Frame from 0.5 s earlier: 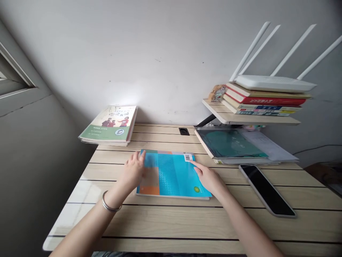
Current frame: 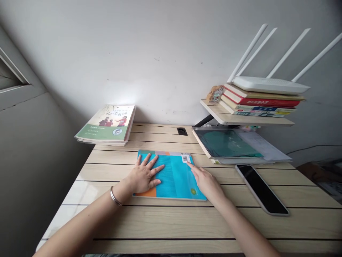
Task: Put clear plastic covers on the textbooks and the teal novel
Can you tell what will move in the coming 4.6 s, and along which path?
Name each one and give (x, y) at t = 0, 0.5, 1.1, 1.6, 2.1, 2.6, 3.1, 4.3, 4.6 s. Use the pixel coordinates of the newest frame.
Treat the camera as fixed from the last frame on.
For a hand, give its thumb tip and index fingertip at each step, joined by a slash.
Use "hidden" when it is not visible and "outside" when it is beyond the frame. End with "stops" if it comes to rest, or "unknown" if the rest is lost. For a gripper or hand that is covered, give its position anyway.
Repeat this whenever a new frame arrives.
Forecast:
blue math textbook with clear plastic cover: (169, 175) (169, 175) (167, 174) (164, 152) (167, 156) (168, 157) (170, 158) (166, 151) (164, 152)
left hand: (162, 182)/(165, 166) (161, 188)/(164, 170) (159, 184)/(158, 163) (158, 159)/(158, 147) (142, 165)/(143, 158) (146, 156)/(142, 157) unknown
right hand: (194, 170)/(187, 163) (156, 162)/(158, 152) (172, 176)/(175, 160) (172, 156)/(172, 145) (178, 180)/(175, 162) (161, 181)/(152, 172) (159, 170)/(154, 164) (202, 172)/(202, 176) (194, 166)/(189, 162)

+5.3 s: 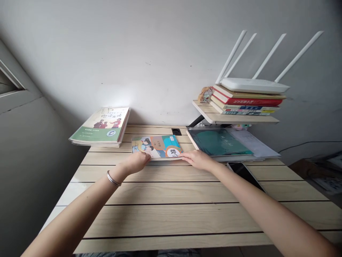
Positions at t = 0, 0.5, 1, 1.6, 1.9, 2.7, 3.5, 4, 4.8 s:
left hand: (149, 159)/(147, 165) (146, 159)/(146, 164) (148, 155)/(145, 160) (147, 182)/(149, 169) (145, 183)/(148, 169) (142, 181)/(145, 174) (141, 181)/(144, 178) (142, 180)/(144, 177) (130, 173)/(128, 178)
right hand: (183, 158)/(177, 158) (183, 157)/(178, 156) (181, 157)/(176, 155) (182, 143)/(180, 144) (178, 120)/(177, 117) (172, 122)/(169, 121) (185, 182)/(177, 176) (185, 182)/(174, 178) (181, 174)/(181, 178)

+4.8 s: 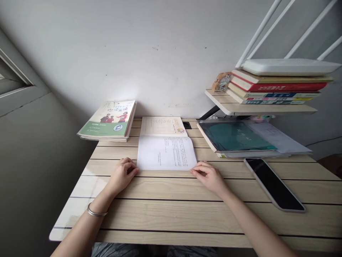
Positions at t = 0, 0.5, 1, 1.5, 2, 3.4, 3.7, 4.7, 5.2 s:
left hand: (138, 168)/(137, 172) (138, 167)/(136, 171) (140, 167)/(136, 172) (139, 166)/(136, 172) (139, 166)/(136, 173) (136, 168)/(143, 168) (141, 169)/(145, 172) (164, 192)/(155, 167) (165, 190)/(160, 168)
right hand: (192, 169)/(192, 174) (191, 165)/(195, 171) (191, 164)/(196, 171) (191, 164)/(196, 171) (191, 164)/(196, 171) (197, 165)/(190, 165) (198, 166)/(188, 167) (192, 171)/(187, 168) (190, 174)/(188, 171)

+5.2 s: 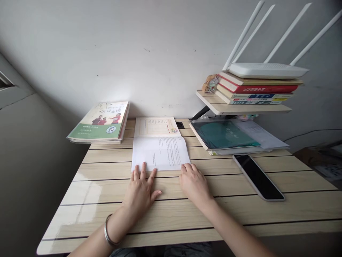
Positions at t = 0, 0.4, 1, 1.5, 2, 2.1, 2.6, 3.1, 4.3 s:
left hand: (160, 190)/(155, 169) (160, 189)/(157, 169) (157, 188)/(157, 170) (159, 188)/(157, 169) (159, 188)/(157, 169) (159, 188)/(157, 169) (159, 189)/(157, 169) (140, 186)/(140, 171) (130, 166)/(138, 158)
right hand: (184, 173)/(182, 170) (179, 172)/(181, 165) (153, 184)/(162, 166) (180, 179)/(191, 167) (180, 176)/(194, 165) (170, 177)/(180, 162) (172, 180)/(181, 165) (185, 179)/(189, 165) (196, 157)/(188, 155)

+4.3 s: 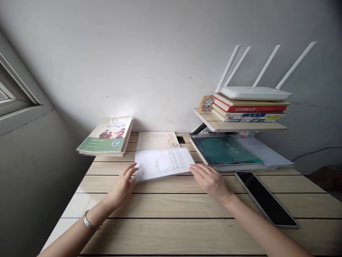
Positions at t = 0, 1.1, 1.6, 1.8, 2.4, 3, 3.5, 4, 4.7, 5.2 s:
blue math textbook with clear plastic cover: (161, 155) (160, 143) (163, 172) (163, 172) (163, 172) (160, 178) (169, 161) (165, 159) (165, 159) (168, 158)
right hand: (196, 173)/(189, 170) (175, 142)/(177, 137) (185, 170)/(184, 160) (161, 163)/(159, 154) (173, 158)/(179, 151) (174, 162)/(181, 164) (159, 139)/(161, 140) (158, 167)/(153, 165) (150, 146)/(146, 143) (177, 154)/(179, 149)

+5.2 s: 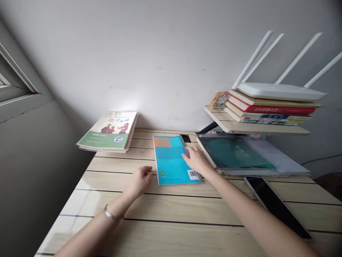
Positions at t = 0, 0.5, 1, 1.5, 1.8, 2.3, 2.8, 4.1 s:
blue math textbook with clear plastic cover: (174, 158) (173, 159) (174, 158) (173, 157) (172, 157) (167, 158) (163, 158) (163, 159)
left hand: (152, 172)/(154, 169) (159, 181)/(164, 173) (159, 195)/(167, 184) (158, 192)/(164, 181) (156, 193)/(163, 180) (143, 179)/(147, 168) (175, 205)/(175, 185) (147, 184)/(153, 178)
right hand: (183, 153)/(184, 148) (185, 170)/(188, 161) (178, 199)/(178, 180) (198, 176)/(199, 175) (190, 175)/(196, 176) (183, 187)/(183, 185) (174, 182)/(177, 172) (194, 164)/(196, 170)

